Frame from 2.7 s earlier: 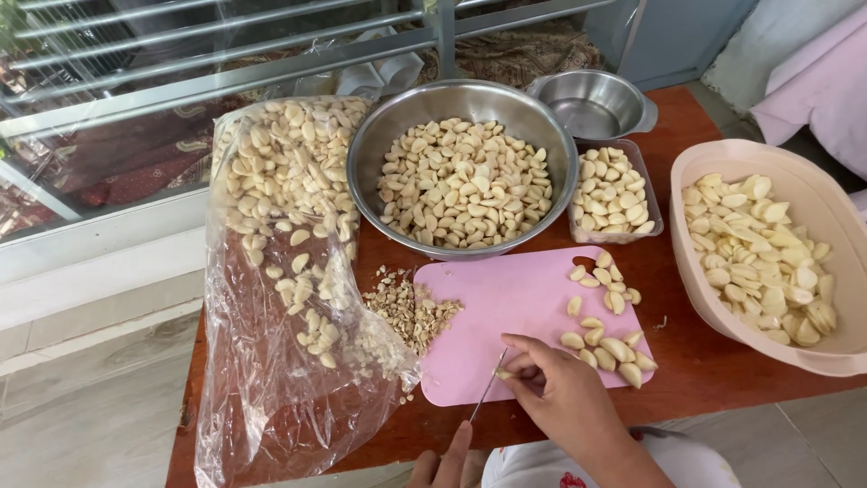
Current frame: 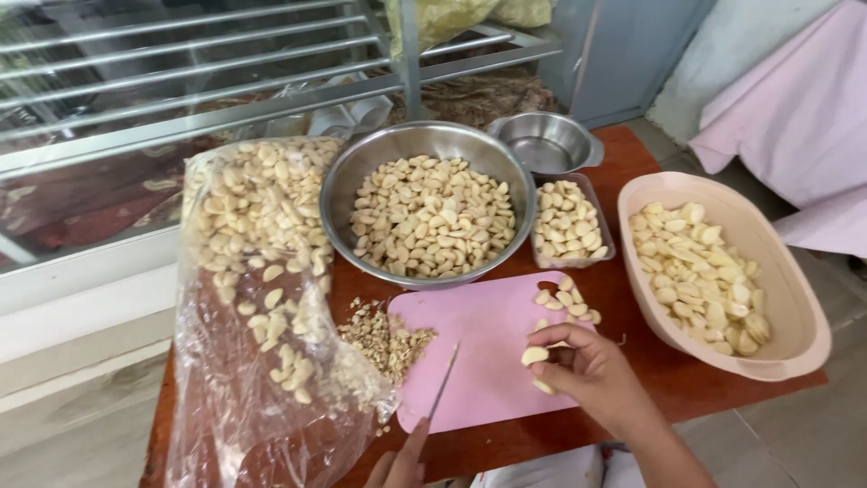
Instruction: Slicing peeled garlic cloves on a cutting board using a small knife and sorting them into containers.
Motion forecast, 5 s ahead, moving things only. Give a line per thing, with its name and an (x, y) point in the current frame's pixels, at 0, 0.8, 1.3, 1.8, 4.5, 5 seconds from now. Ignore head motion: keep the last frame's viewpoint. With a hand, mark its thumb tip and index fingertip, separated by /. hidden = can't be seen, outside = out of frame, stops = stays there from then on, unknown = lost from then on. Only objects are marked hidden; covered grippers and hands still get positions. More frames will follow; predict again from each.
small knife with dark handle: (440, 389) (461, 403) (462, 403) (438, 388) hidden hidden
peeled garlic clove: (534, 357) (477, 388) (477, 387) (488, 375) hidden hidden
peeled garlic clove: hidden hidden hidden hidden (575, 291) (563, 321)
left hand: (445, 455)/(427, 423) outside/(443, 437) (438, 479)/(443, 435) (410, 481)/(420, 416) unknown
right hand: (530, 370)/(529, 346) (477, 398)/(473, 390) (478, 396)/(476, 387) (493, 390)/(481, 377) (581, 297)/(569, 286) (571, 331)/(561, 309)

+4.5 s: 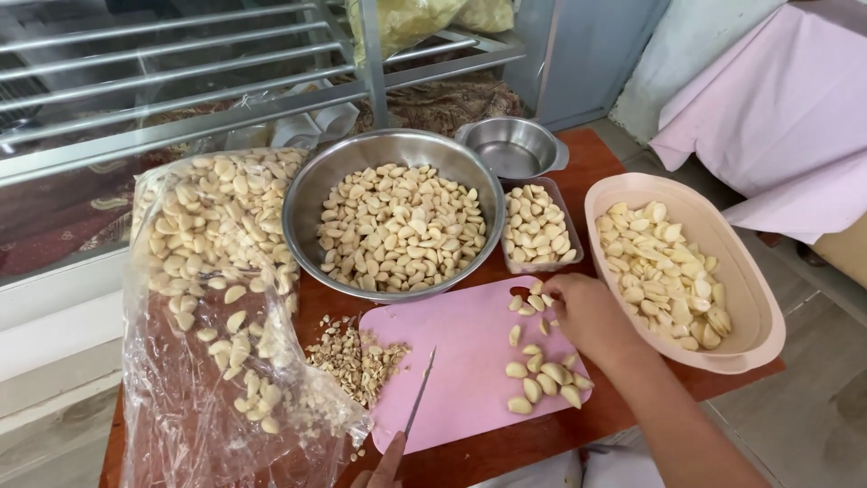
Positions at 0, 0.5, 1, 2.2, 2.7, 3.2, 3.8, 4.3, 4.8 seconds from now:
small knife with dark handle: hidden hidden (438, 408) (408, 364) (433, 355) (418, 392) (440, 427) stops
peeled garlic clove: (547, 300) (537, 332) (520, 365) (466, 420) (448, 436) (448, 410) (449, 407) stops
right hand: (554, 305)/(542, 295) (545, 342)/(535, 320) (526, 379)/(517, 352) (465, 431)/(464, 414) (447, 443)/(440, 418) (453, 416)/(450, 414) (458, 415)/(450, 413) (459, 414)/(451, 413) (466, 415)/(459, 413)

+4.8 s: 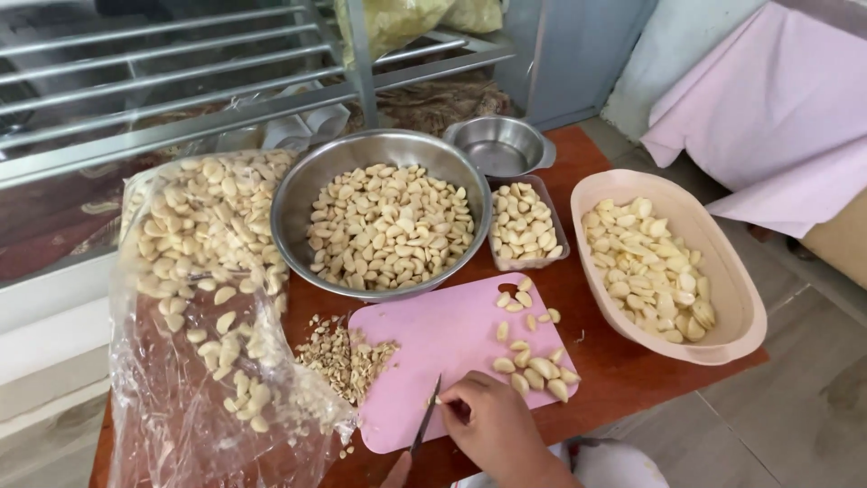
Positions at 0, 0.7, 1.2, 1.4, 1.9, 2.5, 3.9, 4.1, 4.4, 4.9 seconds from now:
small knife with dark handle: (427, 416) (389, 393) (396, 388) (411, 386) (419, 389) (421, 384) hidden (408, 387) (420, 388) (421, 393)
peeled garlic clove: (523, 298) (518, 290) (474, 328) (433, 369) (433, 369) (432, 366) hidden hidden hidden hidden
peeled garlic clove: hidden hidden hidden (488, 308) (488, 308) (488, 308) (496, 298) (461, 335) (435, 373) (437, 373)
left hand: (402, 453)/(390, 441) (377, 423)/(372, 436) (383, 472)/(391, 427) (393, 470)/(398, 416) outside/(402, 422) outside/(405, 416) unknown
right hand: (449, 407)/(442, 405) (529, 298)/(518, 296) (478, 334)/(473, 322) (436, 374)/(425, 366) (437, 372)/(428, 368) (430, 377)/(426, 368) (500, 305)/(488, 290) (467, 344)/(458, 329) (439, 378)/(433, 376) (439, 381)/(430, 378)

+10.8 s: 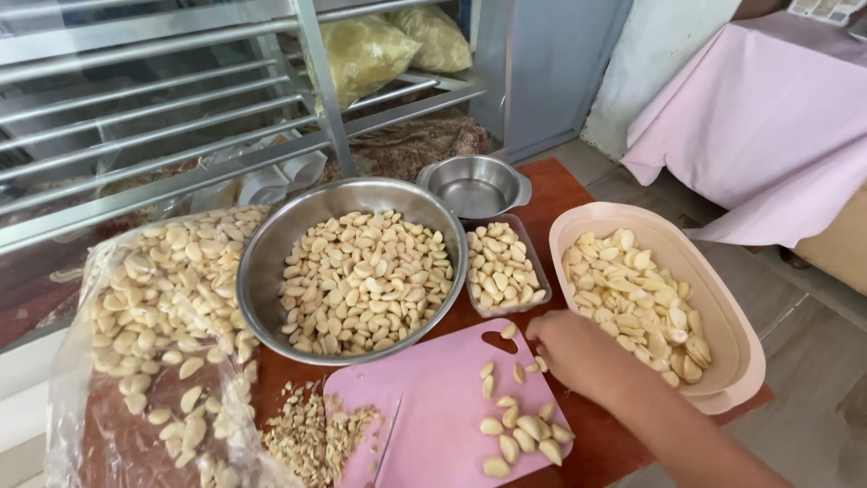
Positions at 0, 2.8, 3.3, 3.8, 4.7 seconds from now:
small knife with dark handle: (386, 443) hidden hidden (391, 471) (403, 480)
peeled garlic clove: (508, 331) (508, 331) (509, 336) (482, 374) (418, 461)
right hand: (541, 353)/(536, 352) (525, 368)/(520, 350) (512, 347)/(504, 334) (492, 387)/(479, 375) (413, 473)/(415, 466)

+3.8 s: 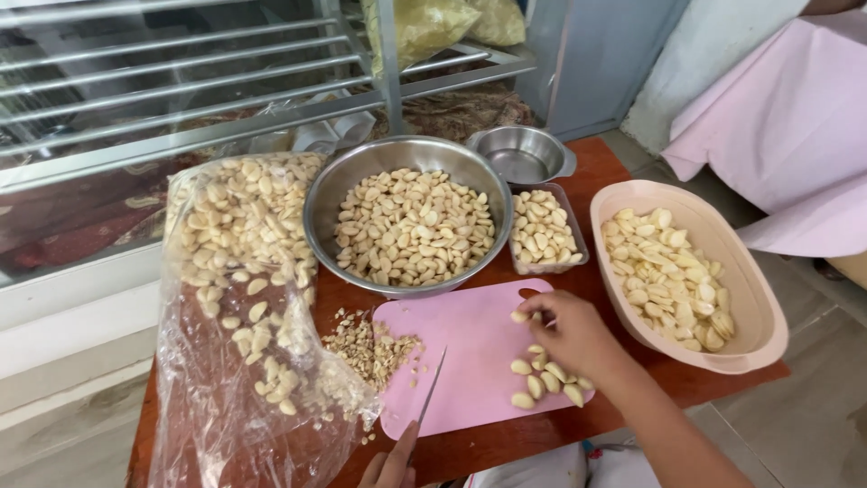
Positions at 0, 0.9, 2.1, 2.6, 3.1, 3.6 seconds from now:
small knife with dark handle: (431, 389) (440, 397) (409, 396) (423, 397) (437, 398) (452, 400)
peeled garlic clove: (519, 316) (456, 382) (438, 311) hidden hidden hidden
peeled garlic clove: hidden hidden hidden (572, 360) (543, 361) (468, 385)
left hand: (410, 479)/(418, 427) (417, 484)/(420, 427) (389, 478)/(394, 428) unknown
right hand: (529, 325)/(517, 315) (453, 388)/(454, 384) (436, 322)/(437, 315) (585, 368)/(559, 353) (548, 372)/(541, 355) (476, 397)/(467, 392)

